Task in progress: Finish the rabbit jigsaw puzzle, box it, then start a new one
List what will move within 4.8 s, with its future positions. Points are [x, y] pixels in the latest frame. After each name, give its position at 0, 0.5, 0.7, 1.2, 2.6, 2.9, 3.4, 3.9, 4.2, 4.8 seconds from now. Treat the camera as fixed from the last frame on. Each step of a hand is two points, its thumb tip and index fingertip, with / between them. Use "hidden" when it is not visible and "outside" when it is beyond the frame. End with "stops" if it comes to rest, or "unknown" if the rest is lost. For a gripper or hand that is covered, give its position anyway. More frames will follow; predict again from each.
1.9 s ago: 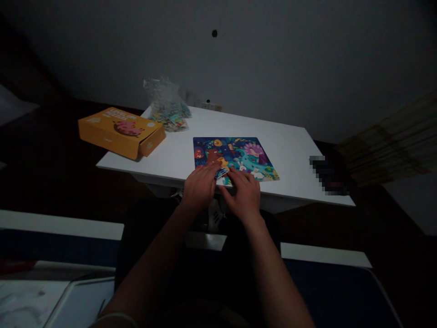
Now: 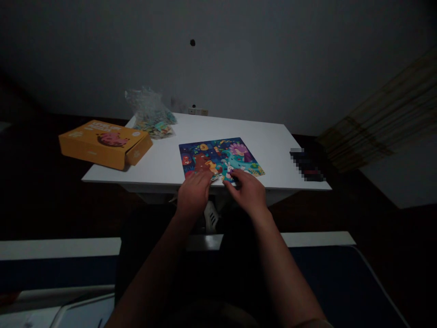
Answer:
stack of teal and red puzzle pieces: [210, 179] [216, 176] [216, 176] [216, 181] [208, 173] [222, 182] [224, 170] [225, 159] stops
left hand: [210, 182]/[215, 175] [215, 179]/[219, 174] [217, 183]/[222, 174] [219, 188]/[222, 176] [208, 173]/[210, 169] [223, 181]/[224, 180] unknown
right hand: [227, 181]/[229, 174] [236, 173]/[233, 167] [232, 176]/[229, 174] [231, 186]/[224, 179] [232, 177]/[230, 177] [233, 178]/[231, 177] [237, 181]/[238, 170] [237, 187]/[237, 182] [244, 178]/[242, 174] [231, 162]/[230, 161]

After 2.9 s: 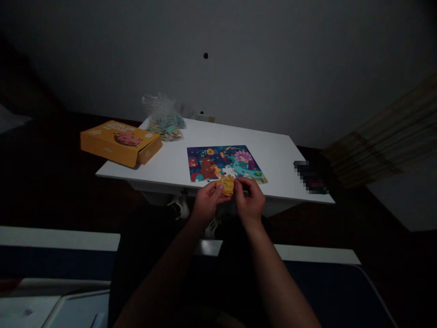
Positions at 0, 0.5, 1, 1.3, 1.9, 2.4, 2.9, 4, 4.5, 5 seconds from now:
stack of teal and red puzzle pieces: [226, 186] [228, 174] [230, 164] [230, 165] [230, 167] [225, 164] [228, 165] [234, 169] [230, 168] [232, 172]
right hand: [237, 182]/[235, 182] [241, 186]/[242, 176] [240, 192]/[240, 187] [248, 183]/[246, 180] [236, 167]/[235, 166] [227, 185]/[232, 172] [241, 171]/[240, 172] [249, 192]/[249, 185] [247, 173]/[242, 174] [235, 177]/[236, 179]

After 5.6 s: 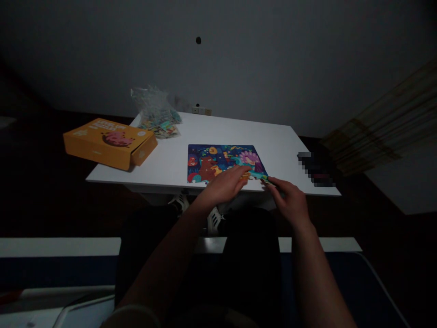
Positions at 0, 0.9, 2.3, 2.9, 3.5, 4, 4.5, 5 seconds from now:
colorful jigsaw puzzle: [226, 160] [226, 160] [227, 163] [230, 162] [231, 163] [239, 155] [237, 154] [240, 164]
stack of teal and red puzzle pieces: [244, 176] [240, 171] [163, 169] stops
left hand: [245, 182]/[254, 172] [236, 164]/[242, 161] [175, 187]/[181, 174] [178, 177]/[185, 171] [175, 179]/[178, 168] [204, 189]/[206, 169] [202, 185]/[209, 175] [214, 191]/[219, 181]
right hand: [267, 187]/[266, 180] [241, 170]/[245, 168] [207, 183]/[203, 179] [212, 186]/[208, 180] [228, 185]/[221, 177] [222, 176]/[214, 166] [223, 181]/[224, 168] [237, 190]/[235, 187]

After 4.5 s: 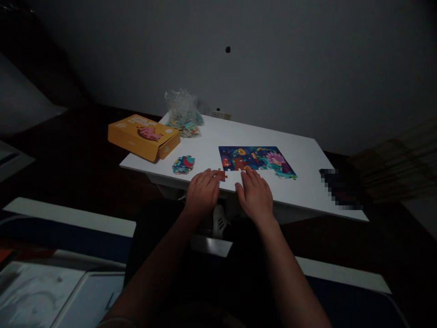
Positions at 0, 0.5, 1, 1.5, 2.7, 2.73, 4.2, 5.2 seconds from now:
colorful jigsaw puzzle: [255, 159] [258, 169] [260, 170] [259, 170] [262, 170] [262, 170] [262, 168] [274, 165]
stack of dark blue and red puzzle pieces: [219, 176] [220, 178] [220, 177] [220, 177] hidden hidden hidden [233, 157]
left hand: [217, 185]/[224, 176] [228, 192]/[234, 183] [231, 191]/[235, 181] [231, 191]/[234, 181] [249, 185]/[237, 163] [249, 185]/[236, 163] [244, 176]/[240, 158] [236, 159]/[237, 157]
right hand: [238, 184]/[240, 171] [251, 195]/[249, 192] [259, 186]/[256, 182] [263, 177]/[258, 175] [260, 180]/[255, 176] [260, 180]/[255, 176] [259, 178]/[255, 173] [248, 156]/[244, 155]

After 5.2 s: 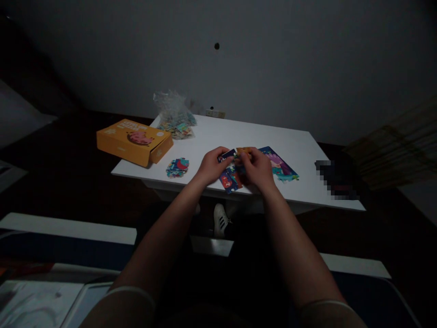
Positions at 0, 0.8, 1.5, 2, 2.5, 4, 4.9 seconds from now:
stack of dark blue and red puzzle pieces: [227, 157] [232, 162] [231, 160] [219, 162] [228, 162] [225, 157] [227, 157]
left hand: [231, 159]/[231, 156] [228, 169]/[236, 152] [225, 165]/[236, 158] [217, 161]/[225, 156] [222, 159]/[227, 151] [223, 153]/[223, 144] [225, 159]/[228, 145]
right hand: [242, 155]/[238, 154] [232, 163]/[232, 168] [230, 162]/[233, 161] [220, 193]/[216, 177] [234, 160]/[231, 163] [236, 168]/[229, 161] [233, 163]/[232, 148]

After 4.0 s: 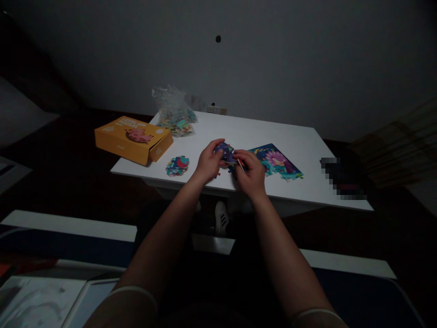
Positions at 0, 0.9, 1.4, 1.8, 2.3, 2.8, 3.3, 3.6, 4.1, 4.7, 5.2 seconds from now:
colorful jigsaw puzzle: [273, 161] [273, 161] [273, 161] [273, 161] [273, 161] [266, 162] stops
stack of dark blue and red puzzle pieces: [225, 154] [227, 154] [235, 158] [229, 160] [222, 166] [216, 168] [210, 169] stops
small bunch of dark blue puzzle pieces: hidden hidden hidden hidden hidden hidden [250, 188] [253, 183] [257, 178] [238, 180] [212, 165]
left hand: [224, 150]/[224, 141] [226, 156]/[229, 142] [232, 156]/[235, 155] [208, 150]/[215, 144] [216, 174]/[221, 160] [218, 172]/[223, 166] [237, 196]/[250, 183] [244, 183]/[250, 182] [241, 175]/[244, 176] [236, 186]/[242, 181] [214, 171]/[215, 165]
right hand: [237, 165]/[230, 159] [234, 160]/[233, 145] [227, 160]/[231, 153] [224, 162]/[228, 157] [217, 167]/[217, 165] [222, 188]/[227, 168] [247, 191]/[243, 185] [251, 185]/[250, 180] [264, 179]/[262, 174] [232, 182]/[230, 173] [242, 189]/[245, 175]

